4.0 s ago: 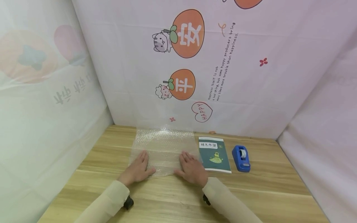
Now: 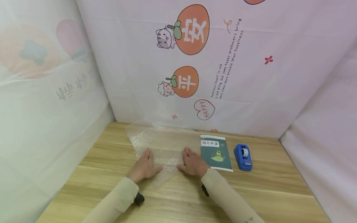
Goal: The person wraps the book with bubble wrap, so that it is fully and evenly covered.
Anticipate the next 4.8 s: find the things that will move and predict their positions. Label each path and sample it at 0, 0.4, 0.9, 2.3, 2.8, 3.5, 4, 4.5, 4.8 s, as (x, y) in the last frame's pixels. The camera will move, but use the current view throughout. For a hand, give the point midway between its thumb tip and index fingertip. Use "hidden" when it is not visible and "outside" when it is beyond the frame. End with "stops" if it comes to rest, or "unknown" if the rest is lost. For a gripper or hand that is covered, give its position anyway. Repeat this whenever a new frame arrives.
left hand: (159, 159) (160, 159) (161, 160) (188, 148) (200, 146) (204, 152) stops
right hand: (184, 158) (184, 156) (185, 155) (217, 147) (227, 146) (232, 151) (232, 157) stops

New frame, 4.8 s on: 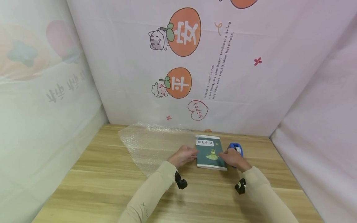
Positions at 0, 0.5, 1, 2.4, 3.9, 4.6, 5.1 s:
green book: (211, 152) (212, 150) (212, 151) (213, 149) (201, 141) (182, 139) (171, 140)
left hand: (201, 152) (205, 150) (207, 153) (204, 153) (192, 146) (174, 145) (163, 146)
right hand: (225, 157) (226, 157) (227, 157) (227, 160) (214, 149) (196, 146) (185, 146)

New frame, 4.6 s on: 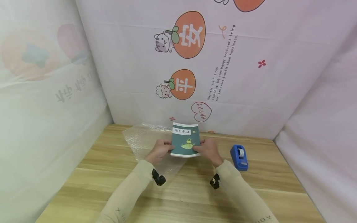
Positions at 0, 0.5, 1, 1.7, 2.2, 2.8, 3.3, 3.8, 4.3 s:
green book: (186, 140) (174, 140) (168, 141) (164, 142) (164, 143) stops
left hand: (178, 146) (166, 146) (160, 147) (156, 148) (156, 149) (155, 149) (154, 150) (153, 151) (152, 151)
right hand: (199, 148) (188, 147) (181, 147) (178, 147) (177, 148) (177, 149) (177, 150) (178, 151) (183, 149)

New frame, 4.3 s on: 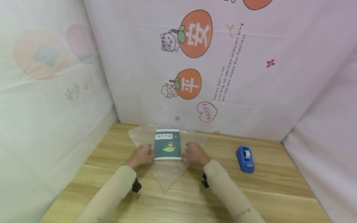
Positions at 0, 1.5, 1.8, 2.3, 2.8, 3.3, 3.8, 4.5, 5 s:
clear bubble wrap sheet: (167, 152) (168, 152) (173, 154) (180, 155) (187, 156) (192, 157) stops
green book: (167, 145) (167, 145) (173, 146) (180, 147) (187, 149) (191, 150) stops
left hand: (156, 151) (158, 159) (162, 160) (169, 161) (176, 162) (181, 163) (183, 163) unknown
right hand: (187, 149) (190, 161) (193, 163) (201, 165) (208, 167) (213, 168) (216, 168) (234, 156) (240, 156)

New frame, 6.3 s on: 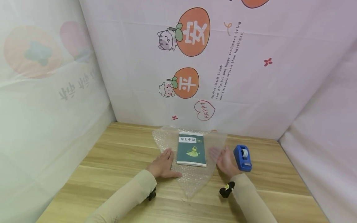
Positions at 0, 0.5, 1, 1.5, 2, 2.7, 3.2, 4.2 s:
right hand: (224, 146) (218, 145) (209, 145) (203, 147) (198, 153) (198, 157) stops

